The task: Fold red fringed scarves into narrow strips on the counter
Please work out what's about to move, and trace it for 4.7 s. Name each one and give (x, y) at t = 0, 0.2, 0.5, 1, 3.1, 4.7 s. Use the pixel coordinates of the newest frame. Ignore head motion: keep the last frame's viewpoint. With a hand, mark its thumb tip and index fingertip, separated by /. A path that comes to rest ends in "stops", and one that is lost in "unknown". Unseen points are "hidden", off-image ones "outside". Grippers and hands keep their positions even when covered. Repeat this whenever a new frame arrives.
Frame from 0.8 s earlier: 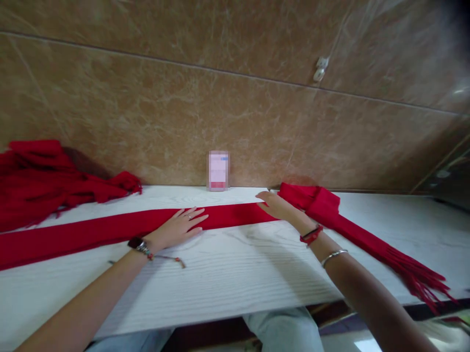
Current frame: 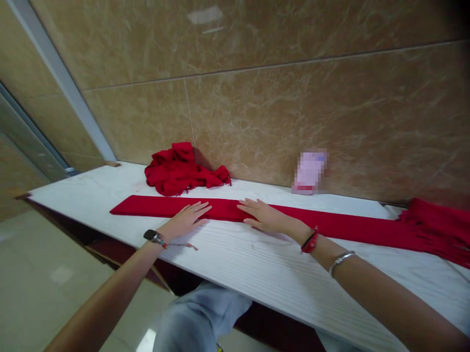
red fringed scarf: (253, 212) (253, 212) (253, 212) (253, 212) (237, 211) (240, 230)
left hand: (208, 221)/(212, 207) (198, 219)/(204, 209) (203, 219)/(211, 212) (197, 217)/(207, 212) (174, 203)/(171, 196) (257, 196)/(264, 192)
right hand: (248, 222)/(240, 209) (239, 224)/(228, 215) (242, 224)/(231, 217) (240, 226)/(230, 217) (337, 231)/(321, 221) (268, 206)/(258, 204)

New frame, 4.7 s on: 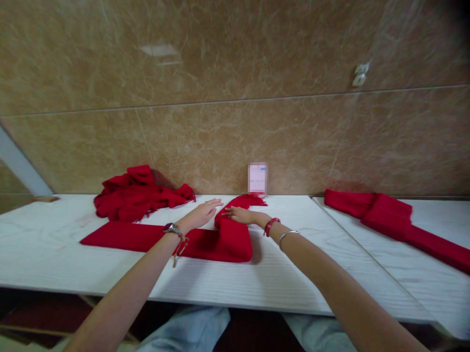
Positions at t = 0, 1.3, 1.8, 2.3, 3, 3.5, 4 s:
red fringed scarf: (202, 244) (244, 259) (258, 213) (230, 216) (230, 223) (227, 230) (227, 230)
left hand: (215, 209)/(222, 204) (214, 222)/(216, 218) (162, 230)/(169, 222) (165, 217)/(169, 210) (205, 221)/(207, 213) (194, 225)/(201, 217) (201, 219)/(205, 212)
right hand: (228, 217)/(220, 217) (254, 231)/(247, 221) (303, 223)/(286, 228) (278, 212)/(271, 203) (250, 227)/(241, 218) (342, 226)/(330, 218) (330, 221)/(318, 214)

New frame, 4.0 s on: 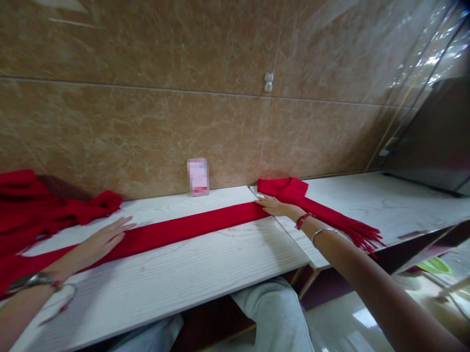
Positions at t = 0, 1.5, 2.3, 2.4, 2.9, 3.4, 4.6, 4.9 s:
left hand: (127, 233)/(137, 223) (99, 260)/(112, 246) (24, 277)/(39, 260) (40, 276)/(53, 259) outside outside outside/(1, 283) (27, 273)/(49, 256)
right hand: (260, 207)/(252, 203) (208, 221)/(204, 215) (209, 223)/(204, 215) (187, 232)/(181, 223) (111, 275)/(103, 264) (112, 280)/(105, 269) (114, 280)/(105, 269) (122, 267)/(116, 254)

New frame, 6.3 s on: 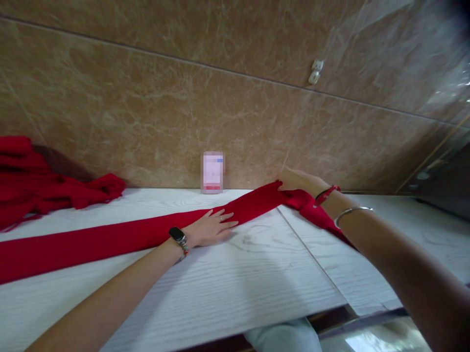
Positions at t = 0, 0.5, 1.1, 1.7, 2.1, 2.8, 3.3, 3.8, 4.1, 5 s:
red fringed scarf: (140, 235) (108, 240) (98, 242) (94, 244) (140, 234) (160, 237) (161, 199) (152, 238) (136, 243) (129, 242)
left hand: (232, 232)/(239, 224) (197, 232)/(205, 222) (187, 234)/(198, 225) (188, 232)/(197, 224) (137, 238)/(142, 224) (84, 257)/(98, 238) (35, 229)/(50, 213) unknown
right hand: (282, 188)/(278, 186) (200, 252)/(207, 264) (225, 219)/(220, 217) (234, 218)/(227, 223) (256, 208)/(254, 203) (278, 208)/(271, 208) (278, 200)/(263, 196) (289, 226)/(268, 217) (228, 233)/(218, 216) (213, 237)/(207, 224)

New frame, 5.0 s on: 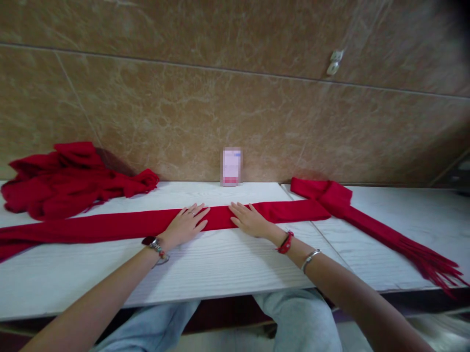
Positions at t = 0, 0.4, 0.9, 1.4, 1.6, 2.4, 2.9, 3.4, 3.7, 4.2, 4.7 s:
red fringed scarf: (173, 221) (173, 221) (173, 221) (173, 221) (173, 221) (169, 224) (162, 226) (182, 223) stops
left hand: (208, 221)/(212, 210) (205, 220)/(209, 209) (230, 220)/(234, 209) (203, 221)/(206, 211) (154, 227)/(160, 216) outside/(10, 225) (14, 260)/(44, 231) (69, 250)/(85, 239) (70, 248)/(82, 246) (119, 236)/(131, 222) (157, 233)/(167, 226)
right hand: (234, 221)/(229, 211) (301, 211)/(293, 208) (299, 210)/(291, 205) (233, 219)/(227, 208) (236, 220)/(229, 210) (148, 245)/(142, 229) (135, 253)/(126, 239) (138, 243)/(125, 239) (149, 237)/(133, 238) (155, 242)/(143, 231) (186, 232)/(176, 227)

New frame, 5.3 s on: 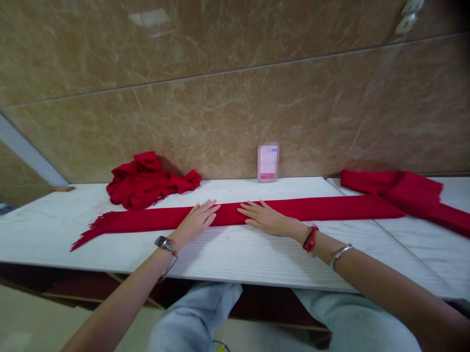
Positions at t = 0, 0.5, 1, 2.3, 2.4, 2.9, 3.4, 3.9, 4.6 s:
red fringed scarf: (231, 213) (231, 213) (231, 213) (234, 203) (234, 201) (220, 203) (209, 206) (220, 203) (219, 203)
left hand: (215, 216)/(221, 208) (236, 213)/(238, 200) (251, 214)/(255, 204) (299, 208)/(302, 201) (298, 204)/(301, 197) (282, 198)/(287, 195) (272, 200)/(272, 198) (284, 208)/(277, 203) (286, 215)/(278, 214)
right hand: (243, 222)/(235, 210) (256, 217)/(250, 203) (345, 209)/(336, 205) (338, 159)/(338, 155) (335, 157)/(334, 153) (283, 223)/(290, 223) (288, 193)/(284, 181) (299, 184)/(293, 184) (299, 183)/(294, 177)

